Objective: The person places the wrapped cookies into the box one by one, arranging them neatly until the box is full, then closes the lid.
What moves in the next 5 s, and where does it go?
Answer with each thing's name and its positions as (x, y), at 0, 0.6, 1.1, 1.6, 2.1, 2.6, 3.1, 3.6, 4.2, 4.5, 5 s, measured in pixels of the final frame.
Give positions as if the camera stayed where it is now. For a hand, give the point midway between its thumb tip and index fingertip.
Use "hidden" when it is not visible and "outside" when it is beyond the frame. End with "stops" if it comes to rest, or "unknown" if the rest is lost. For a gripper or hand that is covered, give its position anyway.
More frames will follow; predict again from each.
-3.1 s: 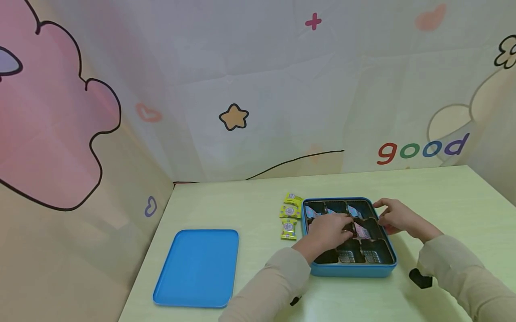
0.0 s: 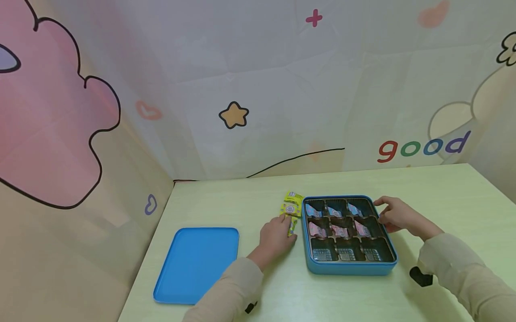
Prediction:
yellow wrapped cookie: (291, 225) (290, 223) (289, 225) (288, 227) (289, 223) (289, 223) (292, 225) (298, 228) (305, 234) (310, 236) (317, 240)
left hand: (294, 221) (287, 222) (284, 227) (286, 224) (287, 222) (287, 222) (290, 223) (297, 227) (302, 232) (306, 234) (312, 237)

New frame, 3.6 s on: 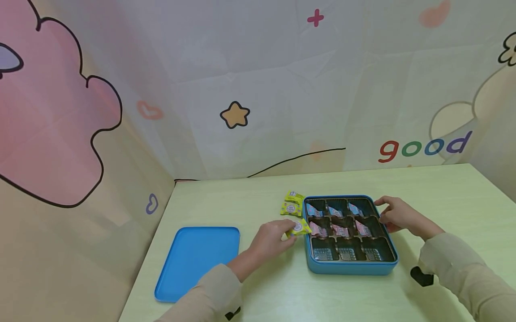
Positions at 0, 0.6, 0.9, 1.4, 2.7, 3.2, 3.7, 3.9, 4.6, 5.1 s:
yellow wrapped cookie: (298, 228) (306, 234) (311, 236) (318, 240) (326, 250) (324, 253) stops
left hand: (297, 227) (303, 232) (307, 234) (313, 237) (321, 246) (323, 246) (323, 245) (323, 245) (316, 230) (306, 222)

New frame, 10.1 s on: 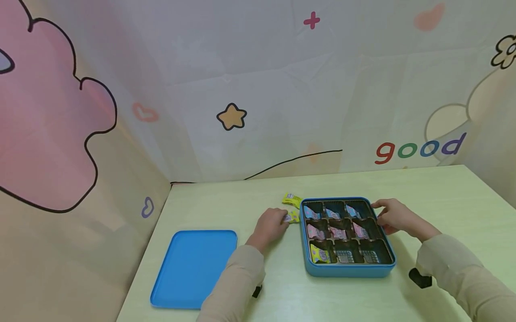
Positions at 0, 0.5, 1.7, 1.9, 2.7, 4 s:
yellow wrapped cookie: (290, 216) (290, 219) (290, 220) (290, 219) (296, 221) (320, 235)
left hand: (288, 218) (288, 217) (288, 217) (289, 217) (295, 219) (315, 231)

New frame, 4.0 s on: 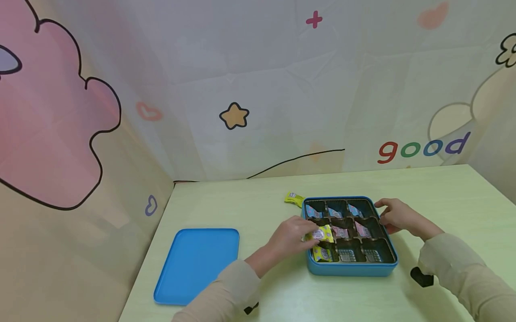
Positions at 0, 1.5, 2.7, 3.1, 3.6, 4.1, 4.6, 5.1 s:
yellow wrapped cookie: (322, 234) (343, 246) (349, 255) stops
left hand: (317, 230) (339, 240) (347, 244) (347, 243) (347, 244) (342, 237) (332, 230) (320, 221)

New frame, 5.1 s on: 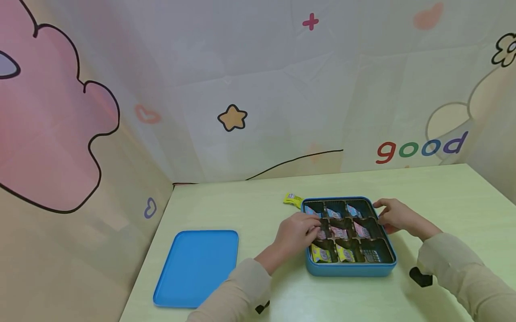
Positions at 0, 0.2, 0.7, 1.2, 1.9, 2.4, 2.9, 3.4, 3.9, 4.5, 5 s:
yellow wrapped cookie: (293, 199) (293, 199) (293, 199) (293, 199) (293, 200) (293, 201) (293, 206) (292, 210) (288, 213) (278, 214) (273, 218)
left hand: (319, 222) (315, 219) (303, 212) (297, 209) (297, 205) (299, 205) (294, 205) (291, 208) (285, 211) (277, 210) (272, 209)

